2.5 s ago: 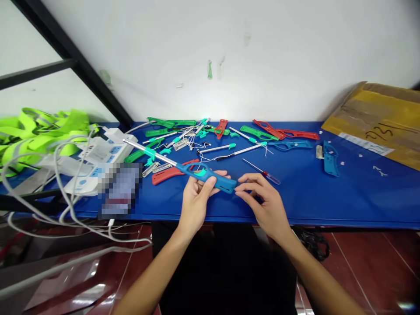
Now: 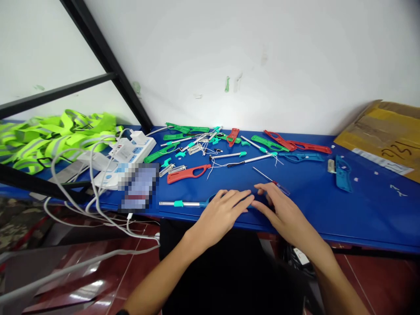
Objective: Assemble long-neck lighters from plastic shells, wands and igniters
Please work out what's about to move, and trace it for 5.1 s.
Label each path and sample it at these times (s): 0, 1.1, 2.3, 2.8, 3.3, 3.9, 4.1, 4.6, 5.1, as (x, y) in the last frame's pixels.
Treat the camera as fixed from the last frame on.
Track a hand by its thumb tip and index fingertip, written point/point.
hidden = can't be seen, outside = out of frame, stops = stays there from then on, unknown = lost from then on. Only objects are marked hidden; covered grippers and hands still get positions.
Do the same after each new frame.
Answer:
small purple-handled screwdriver: (273, 182) (276, 184) (269, 187) (270, 190) (265, 189) (269, 184) stops
right hand: (254, 200)/(252, 189) (275, 175)/(275, 180) (267, 178)/(265, 168) (266, 182)/(262, 179) (263, 186)/(257, 175) (275, 177)/(262, 164) (264, 188)/(263, 172) (265, 184)/(262, 173) (269, 189)/(267, 158)

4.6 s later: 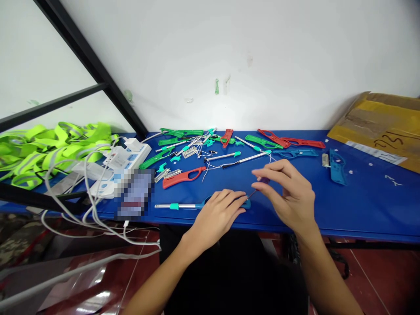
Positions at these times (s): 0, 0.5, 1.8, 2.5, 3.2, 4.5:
right hand: (255, 183)/(251, 173) (260, 187)/(254, 157) (255, 186)/(253, 166) (263, 192)/(246, 170) (257, 182)/(248, 168) (263, 185)/(248, 169)

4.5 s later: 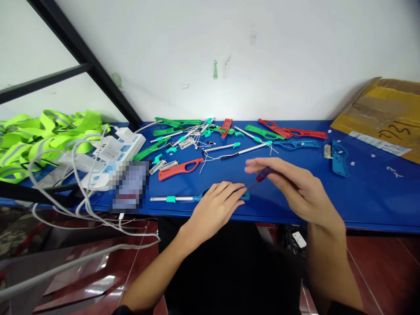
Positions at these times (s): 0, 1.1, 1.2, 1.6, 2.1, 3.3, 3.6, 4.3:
blue long-neck lighter: (198, 198) (197, 197) (197, 198) (197, 200) (198, 197) (205, 194) (211, 195) (226, 201)
small purple-handled screwdriver: (259, 179) (251, 175) (252, 180) (252, 180) (251, 186) (265, 176) stops
left hand: (244, 201)/(246, 190) (244, 203)/(246, 190) (244, 203)/(247, 190) (243, 202)/(246, 191) (241, 203)/(247, 192) (182, 200)/(183, 187) (187, 195)/(186, 198) (214, 209)/(218, 201)
right hand: (264, 176)/(249, 160) (255, 172)/(243, 159) (255, 176)/(243, 162) (254, 179)/(240, 163) (257, 188)/(244, 178) (262, 196)/(256, 179) (234, 202)/(229, 188) (253, 209)/(247, 192)

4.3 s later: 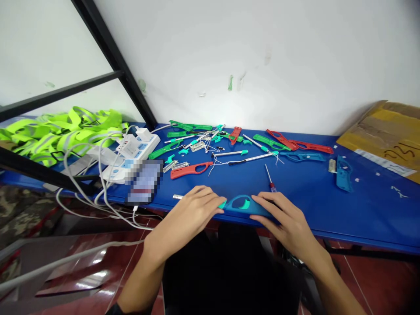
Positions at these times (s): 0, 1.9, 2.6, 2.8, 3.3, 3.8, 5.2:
red lighter shell half: (191, 170) (187, 170) (192, 168) (192, 170) (210, 174) (228, 182) (237, 187)
red lighter shell half: (282, 140) (282, 140) (285, 132) (275, 139) (271, 145) (284, 145) (288, 147)
left hand: (222, 209)/(226, 203) (211, 174)/(210, 164) (204, 172)/(207, 164) (203, 171)/(205, 162) (208, 181)/(204, 164) (220, 189)/(219, 168) (223, 170)/(230, 169)

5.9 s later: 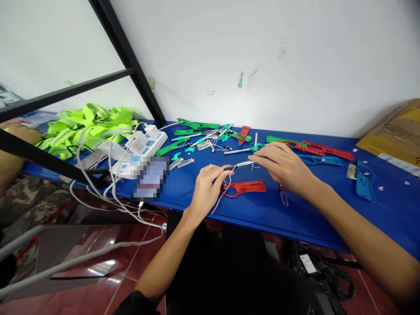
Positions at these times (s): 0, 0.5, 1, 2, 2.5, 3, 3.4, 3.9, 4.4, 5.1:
metal wand with teal cap and wires: (249, 163) (249, 166) (250, 168) (259, 166) (255, 169) (259, 173) (262, 178) (258, 177) (260, 181) (252, 177)
left hand: (227, 171)/(235, 172) (226, 171)/(225, 169) (227, 174)/(229, 175) (226, 174)/(231, 176) (225, 176)/(227, 172) (226, 181)/(234, 165) (227, 182)/(231, 161) (228, 178)/(232, 175) (227, 181)/(234, 176) (231, 181)/(233, 181)
right hand: (262, 162)/(246, 161) (253, 169)/(245, 163) (254, 171)/(248, 168) (260, 166)/(258, 171) (255, 169)/(265, 178) (254, 169)/(273, 177) (255, 172)/(274, 180) (254, 177)/(268, 187) (255, 179)/(269, 191) (251, 179)/(248, 182)

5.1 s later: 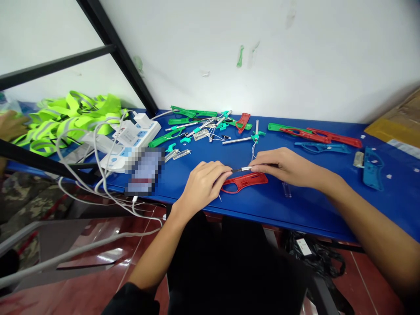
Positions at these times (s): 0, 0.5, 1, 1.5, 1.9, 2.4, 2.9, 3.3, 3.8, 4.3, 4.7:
metal wand with teal cap and wires: (253, 168) (250, 170) (248, 170) (247, 170) (244, 168) (238, 170) (242, 167) (226, 111) (192, 137) (202, 173) (202, 182)
left hand: (231, 173)/(232, 173) (233, 176)/(231, 177) (232, 174)/(234, 171) (232, 174)/(234, 171) (229, 171)/(232, 170) (227, 172)/(231, 175) (234, 176)/(243, 166) (218, 147)/(221, 143) (226, 157)/(228, 156) (227, 173)/(238, 174) (232, 183)/(240, 178)
right hand: (252, 170)/(249, 174) (248, 176)/(246, 175) (250, 170)/(243, 172) (248, 175)/(246, 174) (247, 173)/(244, 169) (247, 172)/(241, 172) (259, 167)/(241, 171) (279, 163)/(298, 122) (231, 192)/(227, 182) (250, 192)/(242, 183) (247, 193)/(241, 192)

